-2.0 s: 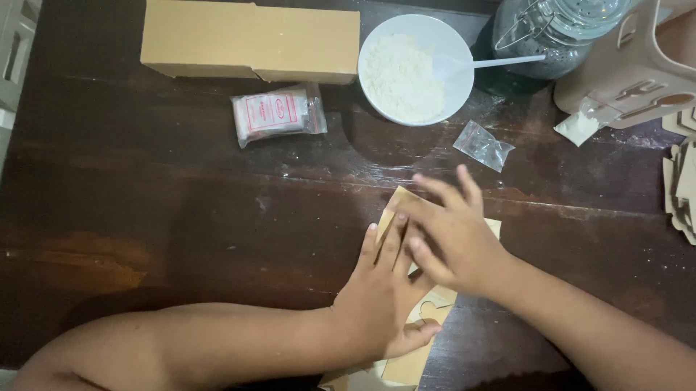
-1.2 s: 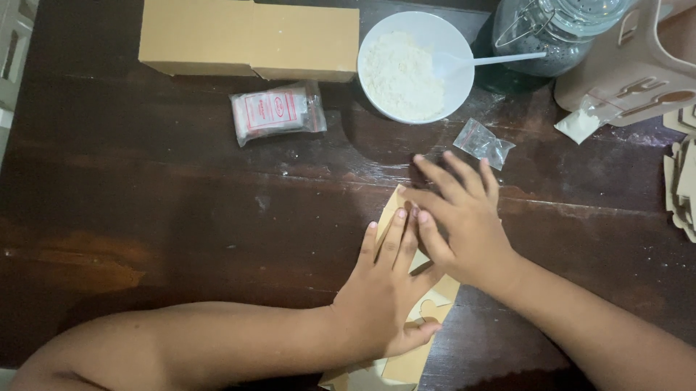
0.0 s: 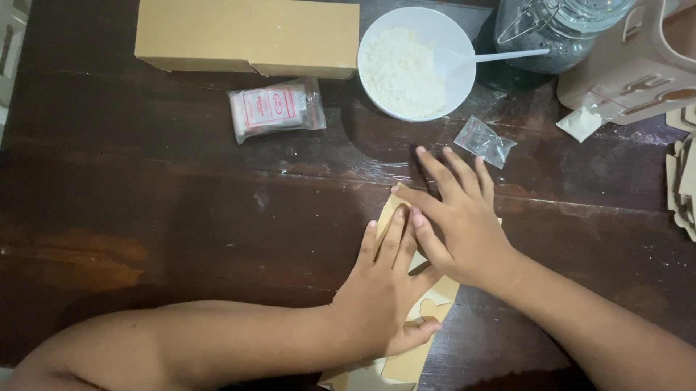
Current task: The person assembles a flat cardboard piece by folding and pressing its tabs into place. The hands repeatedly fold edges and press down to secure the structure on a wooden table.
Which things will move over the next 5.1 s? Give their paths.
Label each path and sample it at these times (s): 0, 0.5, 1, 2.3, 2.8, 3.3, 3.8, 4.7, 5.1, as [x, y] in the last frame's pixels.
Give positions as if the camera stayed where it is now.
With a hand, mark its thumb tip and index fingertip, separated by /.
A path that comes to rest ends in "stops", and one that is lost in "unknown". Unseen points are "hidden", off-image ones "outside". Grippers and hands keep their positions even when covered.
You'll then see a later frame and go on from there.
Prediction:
right hand: [417, 215]/[396, 195] [412, 227]/[391, 204] [414, 224]/[392, 203] [411, 232]/[391, 210] [414, 217]/[394, 196] [415, 211]/[400, 191] [409, 232]/[389, 211] [417, 211]/[397, 193] [417, 216]/[396, 194]

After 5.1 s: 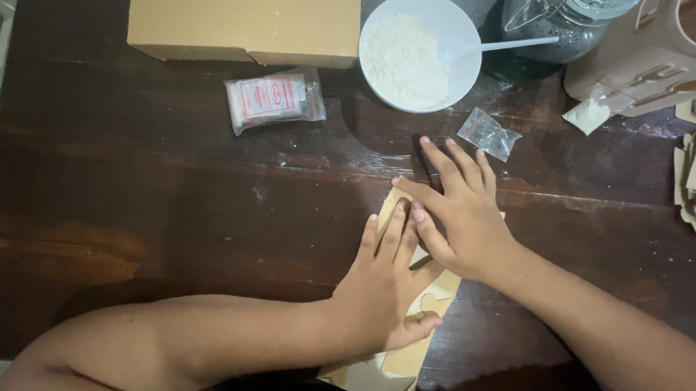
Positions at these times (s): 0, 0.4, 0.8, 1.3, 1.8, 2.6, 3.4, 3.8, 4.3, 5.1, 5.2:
flat brown cardboard box blank with folded tabs: [406, 286] [406, 286] [406, 287] [406, 287] [406, 287] [406, 287] [405, 286] [405, 287] [388, 281] [380, 274] [381, 274]
left hand: [439, 320]/[452, 247] [439, 321]/[446, 246] [439, 322]/[446, 249] [440, 321]/[447, 251] [441, 321]/[453, 245] [438, 321]/[449, 246] [439, 320]/[448, 248] [439, 320]/[441, 247] [428, 285]/[417, 212] [419, 276]/[404, 202] [420, 276]/[404, 201]
right hand: [418, 210]/[397, 188] [417, 213]/[398, 183] [413, 224]/[398, 193] [414, 222]/[396, 203] [421, 203]/[400, 187] [412, 216]/[399, 189] [414, 224]/[392, 185] [413, 228]/[384, 190] [449, 192]/[440, 166] [440, 195]/[435, 148] [439, 188]/[428, 150]

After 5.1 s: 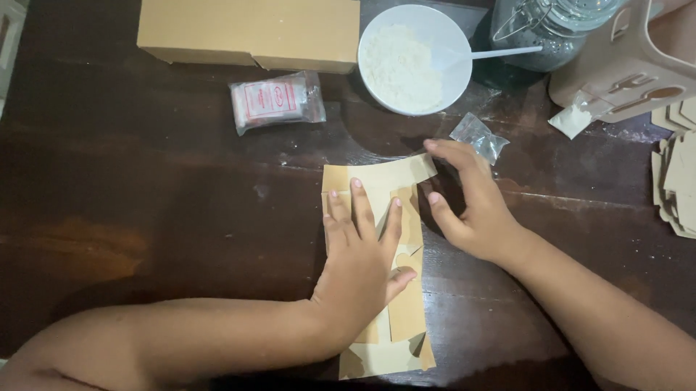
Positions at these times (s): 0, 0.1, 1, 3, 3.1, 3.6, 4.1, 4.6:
left hand: [414, 272]/[400, 201] [415, 272]/[400, 199] [420, 258]/[411, 184] [417, 252]/[413, 187] [417, 255]/[410, 191] [405, 244]/[408, 191] [401, 245]/[400, 195] [397, 244]/[408, 194]
right hand: [434, 192]/[430, 148] [433, 186]/[423, 150] [421, 186]/[412, 172] unknown

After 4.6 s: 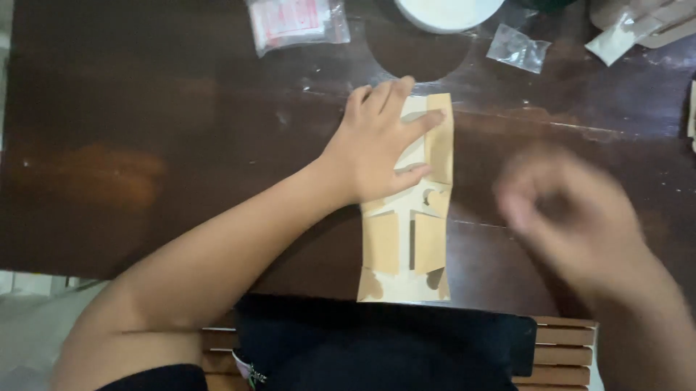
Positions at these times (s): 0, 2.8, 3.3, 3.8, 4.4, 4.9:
flat brown cardboard box blank with folded tabs: [406, 198] hidden hidden [411, 199] [411, 207] [399, 218]

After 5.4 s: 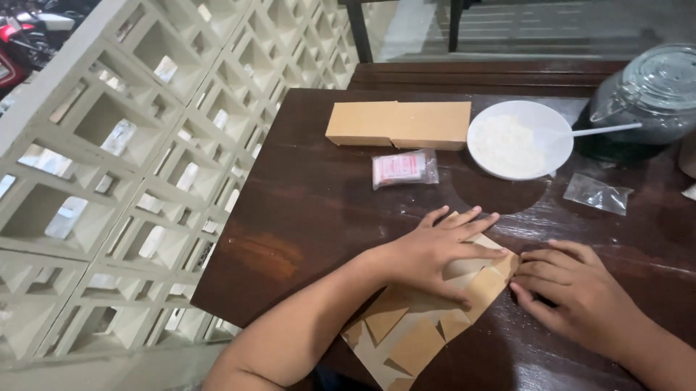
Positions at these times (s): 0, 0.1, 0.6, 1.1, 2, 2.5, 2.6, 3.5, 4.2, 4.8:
left hand: [473, 303]/[506, 256] [473, 306]/[506, 256] [470, 304]/[504, 254] [471, 306]/[504, 255] [473, 309]/[506, 256] [481, 313]/[507, 258] stops
right hand: [516, 290]/[513, 287] [515, 291]/[512, 279] [515, 294]/[513, 280] [508, 304]/[504, 289] [505, 298]/[506, 287] [509, 294]/[510, 291] [505, 291]/[508, 290] [507, 294]/[508, 292] [509, 282]/[514, 284] [523, 271]/[526, 272]

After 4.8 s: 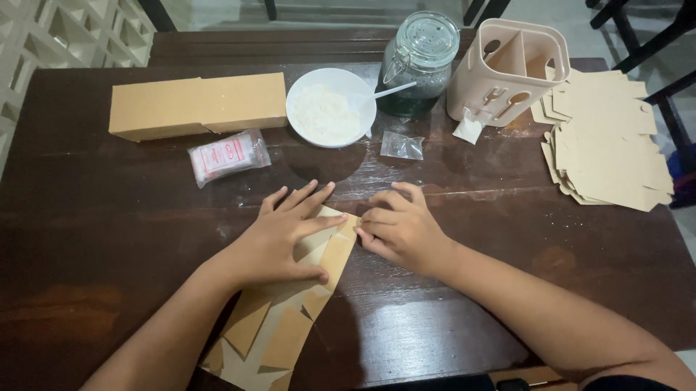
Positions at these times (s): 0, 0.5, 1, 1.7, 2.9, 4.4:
right hand: [360, 230]/[364, 230] [358, 237]/[360, 234] [356, 255]/[360, 253] [356, 239]/[360, 239] [355, 249]/[359, 249] [358, 231]/[362, 231]

